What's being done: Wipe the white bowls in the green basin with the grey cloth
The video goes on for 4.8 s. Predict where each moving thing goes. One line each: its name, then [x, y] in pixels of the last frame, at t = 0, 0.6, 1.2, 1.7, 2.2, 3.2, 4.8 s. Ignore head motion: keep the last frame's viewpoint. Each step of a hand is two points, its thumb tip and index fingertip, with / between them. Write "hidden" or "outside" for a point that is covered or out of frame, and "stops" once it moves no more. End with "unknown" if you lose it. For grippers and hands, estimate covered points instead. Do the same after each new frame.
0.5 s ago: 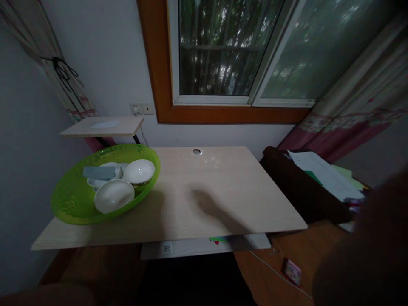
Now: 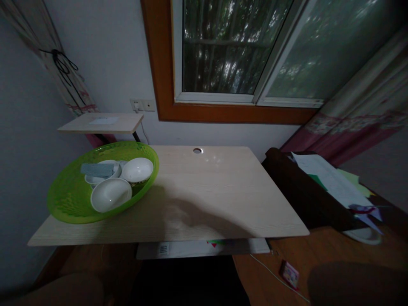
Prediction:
green plastic basin: [103, 181] [103, 181] [103, 181] [103, 181] [103, 181] [103, 180] [157, 168]

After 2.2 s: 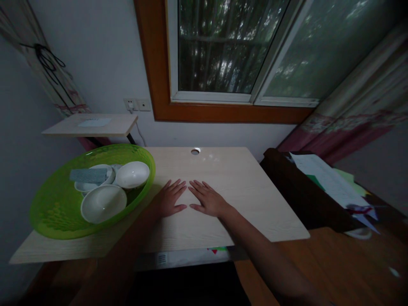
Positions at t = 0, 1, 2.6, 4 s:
green plastic basin: [93, 190] [95, 189] [154, 176] [178, 174]
left hand: [185, 207]/[188, 188] [153, 188]/[154, 168] [194, 195]/[201, 173] [142, 170]/[144, 165]
right hand: [192, 208]/[189, 188] [215, 182]/[211, 178] [217, 180]/[213, 177] [234, 175]/[231, 172]

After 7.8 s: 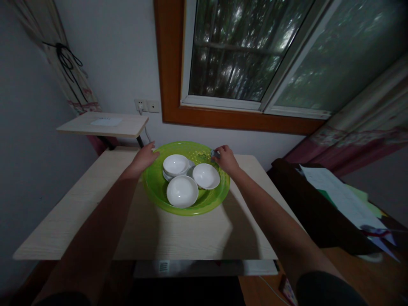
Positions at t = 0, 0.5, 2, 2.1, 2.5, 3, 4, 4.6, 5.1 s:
grey cloth: [214, 154] [216, 158] [223, 174] [223, 174] [215, 160] [222, 174] [210, 156] [212, 194] [218, 176]
right hand: [215, 157]/[215, 151] [221, 166]/[216, 165] [224, 176]/[222, 178] [225, 177]/[222, 178] [218, 160]/[215, 158] [224, 176]/[222, 178] [212, 160]/[210, 157] [217, 190]/[216, 192] [223, 172]/[221, 174]

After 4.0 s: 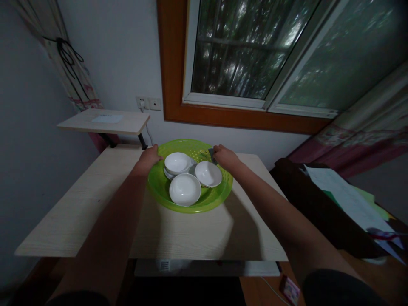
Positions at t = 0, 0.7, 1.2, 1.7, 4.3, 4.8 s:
grey cloth: [213, 155] [215, 193] [220, 175] [222, 160] [212, 203] [168, 200]
right hand: [214, 159]/[213, 156] [219, 189]/[219, 191] [225, 171]/[224, 173] [224, 166]/[223, 167] [214, 204]/[208, 201] [167, 201]/[163, 198]

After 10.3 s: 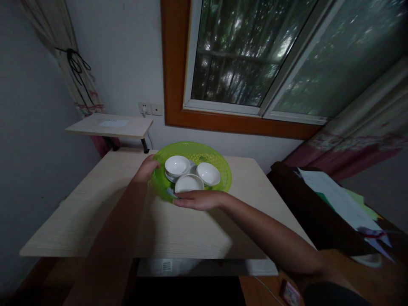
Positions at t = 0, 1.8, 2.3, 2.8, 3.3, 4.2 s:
grey cloth: [172, 195] [191, 200] [218, 187] [212, 198] [210, 198] [222, 169]
right hand: [174, 202]/[170, 205] [197, 207]/[201, 213] [216, 183]/[226, 187] [210, 195]/[224, 202] [210, 195]/[221, 204] [224, 173]/[226, 175]

